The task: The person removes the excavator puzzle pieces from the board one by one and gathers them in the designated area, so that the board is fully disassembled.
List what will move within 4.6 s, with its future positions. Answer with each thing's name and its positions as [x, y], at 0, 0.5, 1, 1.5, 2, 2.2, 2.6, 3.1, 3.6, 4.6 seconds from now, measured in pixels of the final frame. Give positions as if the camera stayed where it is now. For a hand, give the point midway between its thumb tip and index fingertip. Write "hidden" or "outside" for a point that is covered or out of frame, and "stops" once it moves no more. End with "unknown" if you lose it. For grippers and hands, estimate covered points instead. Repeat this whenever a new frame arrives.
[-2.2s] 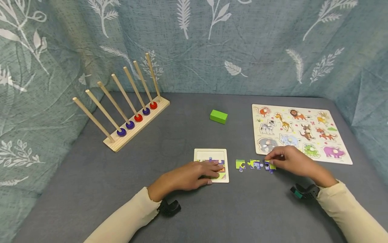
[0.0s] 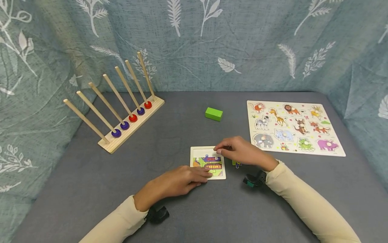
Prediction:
orange and green jigsaw piece: [198, 162] [198, 162] [198, 162] [198, 162] [197, 161] [197, 161] [197, 161] [198, 161] [205, 160] [229, 161]
right hand: [208, 150] [199, 151] [193, 153] [190, 153] [188, 154] [188, 153] [188, 155] [188, 157] [195, 154] [217, 155]

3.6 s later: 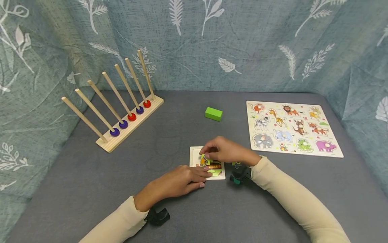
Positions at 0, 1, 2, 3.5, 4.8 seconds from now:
orange and green jigsaw piece: [206, 161] [229, 161] [239, 170] [238, 173] [238, 173]
left hand: [201, 179] [202, 180] [202, 179] [202, 179] [193, 163]
right hand: [195, 155] [217, 155] [227, 164] [229, 163] [217, 158]

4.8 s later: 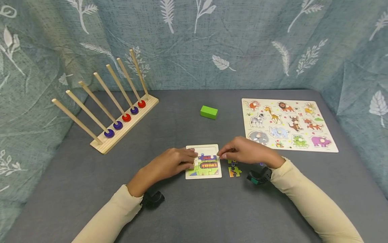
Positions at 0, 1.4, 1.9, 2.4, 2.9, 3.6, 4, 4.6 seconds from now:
left hand: [189, 163] [189, 168] [190, 167] [189, 168] [189, 168] [193, 175] stops
right hand: [212, 156] [198, 153] [196, 153] [195, 154] [195, 154] stops

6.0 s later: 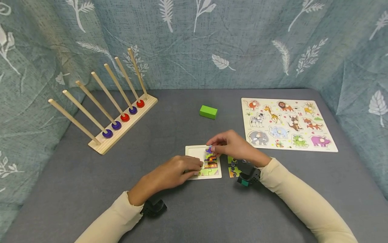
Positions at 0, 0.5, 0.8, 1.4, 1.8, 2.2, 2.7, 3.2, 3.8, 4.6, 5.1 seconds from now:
purple and orange center jigsaw piece: [210, 155] [219, 154] [224, 156] [233, 158] [238, 162] [242, 167] [248, 169] stops
right hand: [201, 146] [209, 147] [213, 148] [223, 150] [227, 154] [232, 159] [237, 162] [238, 163] [240, 161] [239, 160] [231, 156]

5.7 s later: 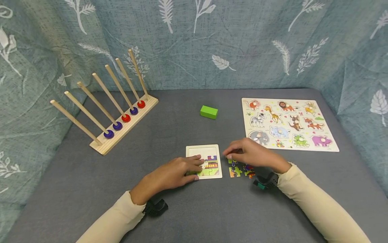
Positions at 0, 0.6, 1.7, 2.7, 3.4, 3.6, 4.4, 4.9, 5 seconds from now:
red and purple striped jigsaw piece: [212, 159] [212, 159] [212, 160] [212, 160] [213, 161] [218, 161] [235, 161] [242, 162] [245, 162]
right hand: [217, 155] [208, 154] [201, 153] [202, 157] [203, 157] [207, 155] [225, 155] [232, 157] [234, 157]

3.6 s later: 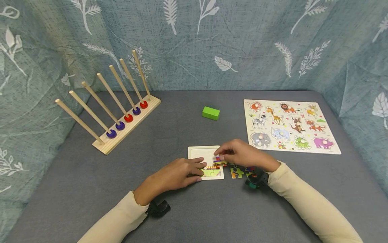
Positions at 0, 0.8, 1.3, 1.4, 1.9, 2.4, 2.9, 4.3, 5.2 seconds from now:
red and purple striped jigsaw piece: [220, 161] [237, 161] [244, 163] [246, 163] [256, 165] [261, 171] [264, 171] [262, 172] hidden
right hand: [209, 156] [227, 156] [234, 158] [236, 158] [245, 161] [249, 165] [253, 166] [232, 158] [205, 165]

